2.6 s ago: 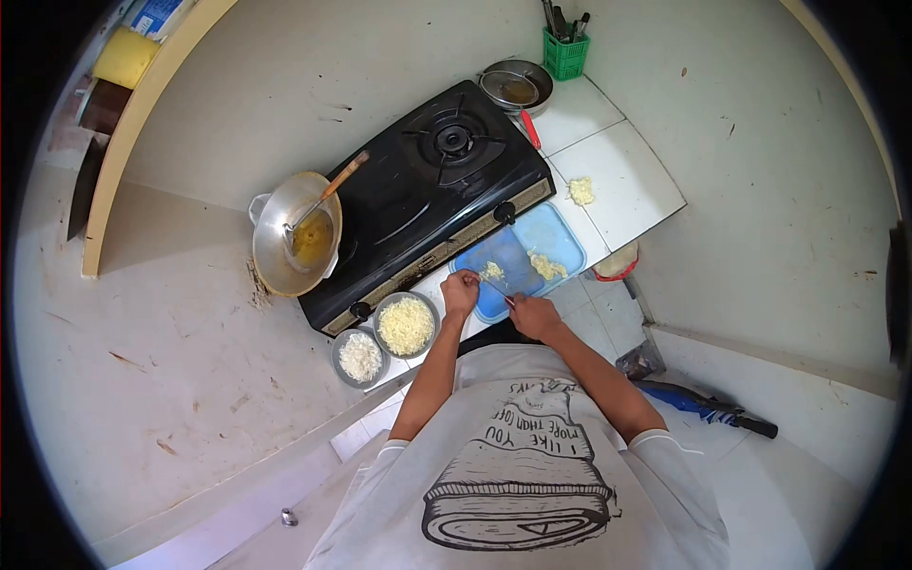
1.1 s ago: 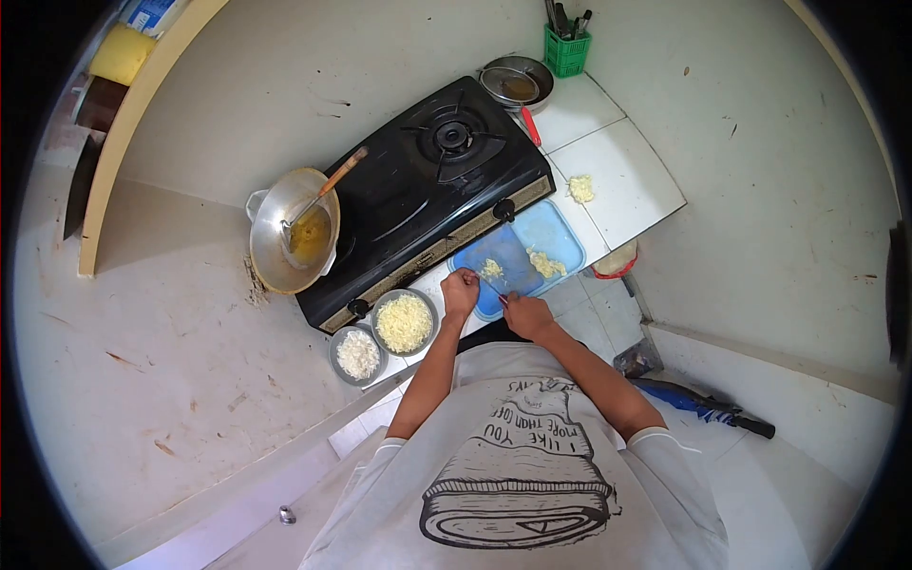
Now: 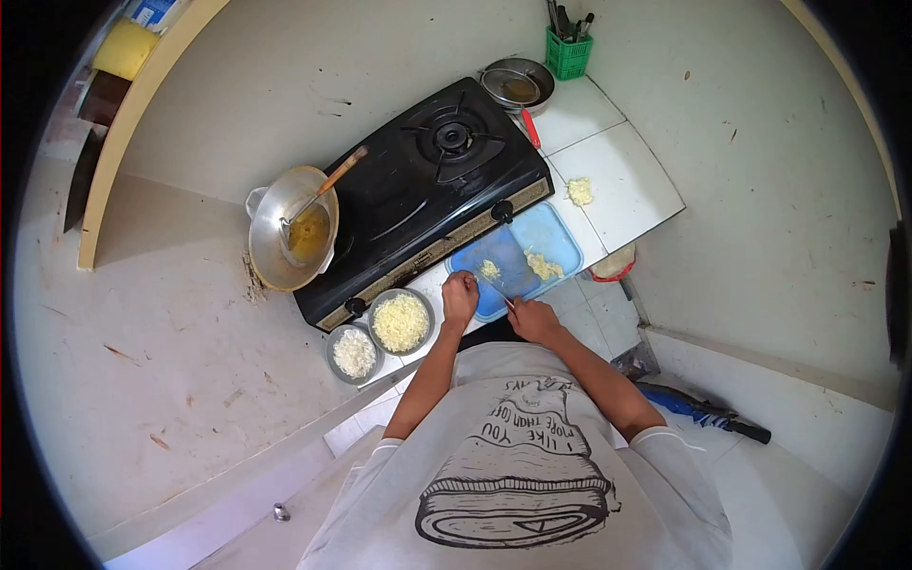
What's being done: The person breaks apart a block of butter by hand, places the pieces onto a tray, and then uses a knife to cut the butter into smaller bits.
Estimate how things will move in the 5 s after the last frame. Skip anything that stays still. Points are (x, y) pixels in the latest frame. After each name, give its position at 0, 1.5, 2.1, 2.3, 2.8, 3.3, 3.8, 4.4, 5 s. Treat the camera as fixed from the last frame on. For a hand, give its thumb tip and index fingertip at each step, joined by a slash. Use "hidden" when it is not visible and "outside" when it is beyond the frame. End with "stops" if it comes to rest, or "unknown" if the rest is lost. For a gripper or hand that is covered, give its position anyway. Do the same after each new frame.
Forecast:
red-handled kitchen knife: (500, 294) (498, 296) (493, 290) (502, 286) (510, 277) (498, 282) (537, 290) (613, 305) (607, 244)
left hand: (469, 280)/(471, 278) (470, 281)/(471, 280) (471, 282)/(474, 276) (468, 284)/(471, 275) (446, 289)/(450, 283) (477, 302)/(489, 272) (486, 282)/(495, 256) (552, 274)/(563, 269) (554, 245)/(556, 238)
right hand: (510, 313)/(519, 309) (506, 315)/(516, 312) (499, 305)/(510, 303) (508, 303)/(520, 299) (521, 289)/(531, 285) (518, 298)/(522, 290) (548, 319)/(556, 318) (608, 329)/(612, 334) (597, 272)/(599, 277)

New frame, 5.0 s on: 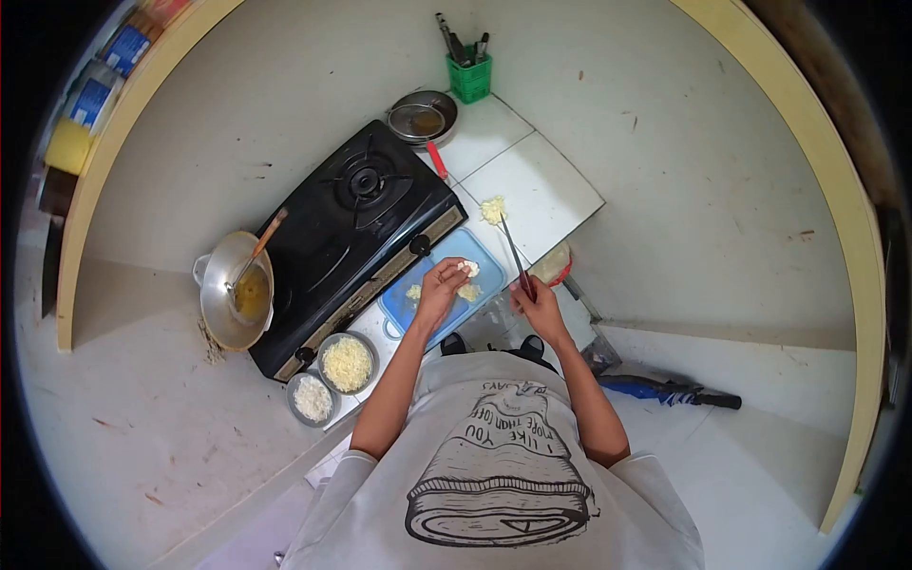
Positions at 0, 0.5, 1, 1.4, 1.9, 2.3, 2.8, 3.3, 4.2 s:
red-handled kitchen knife: (517, 259) (458, 243) (420, 261) (419, 280) (454, 292) (453, 299) (438, 294) (438, 292) (410, 287)
pale butter chunk: (469, 268) (434, 287) (393, 306) (401, 318) (411, 321) (413, 323) (411, 314) (396, 308) (394, 301)
left hand: (466, 270)/(468, 263) (433, 295)/(431, 284) (390, 312)/(386, 292) (401, 326)/(402, 305) (407, 329)/(407, 319) (416, 331)/(410, 320) (408, 320)/(409, 308) (389, 314)/(390, 302) (390, 308)/(389, 293)
right hand: (512, 288)/(516, 291) (442, 284)/(455, 281) (399, 305)/(417, 302) (407, 316)/(414, 310) (446, 324)/(453, 324) (449, 333)/(454, 332) (434, 322)/(443, 321) (444, 320)/(452, 310) (402, 306)/(401, 291)

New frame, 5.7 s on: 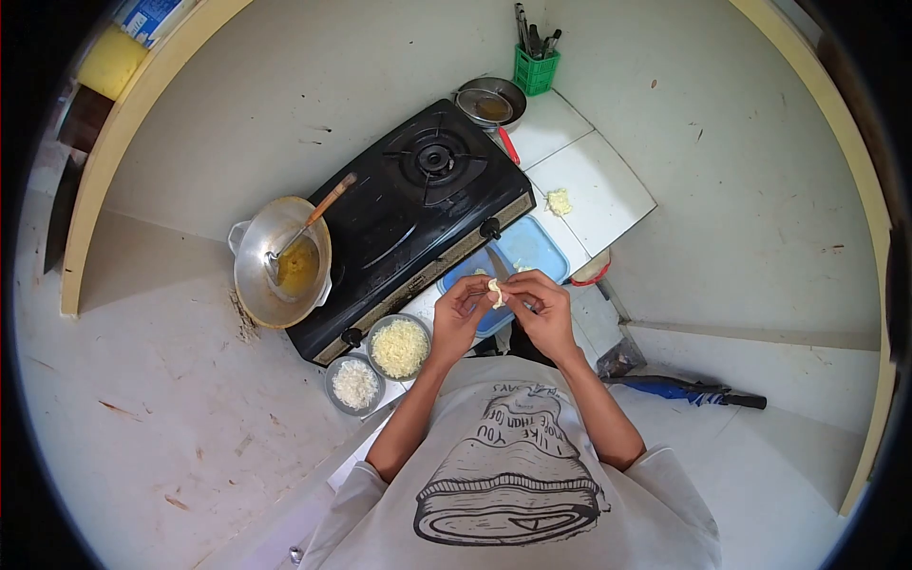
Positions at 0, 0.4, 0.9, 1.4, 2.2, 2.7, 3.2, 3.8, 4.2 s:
red-handled kitchen knife: (500, 268) (500, 268) (500, 268) (506, 278) (506, 279) (506, 281) (505, 296) (492, 304) (489, 309)
pale butter chunk: (494, 291) (493, 287) (493, 288) (471, 297) (464, 298) (474, 301) (465, 298) (468, 292) (469, 291)
left hand: (494, 296)/(493, 282) (491, 291)/(490, 278) (494, 294)/(493, 279) (472, 307)/(472, 297) (465, 301)/(463, 297) (473, 306)/(474, 297) (464, 305)/(465, 296) (465, 297)/(465, 295) (464, 297)/(464, 295)
right hand: (507, 300)/(503, 289) (505, 297)/(503, 286) (506, 295)/(510, 285) (513, 308)/(522, 296) (514, 311)/(520, 300) (513, 313)/(520, 303) (515, 320)/(523, 312) (506, 327)/(514, 327) (502, 329)/(513, 328)

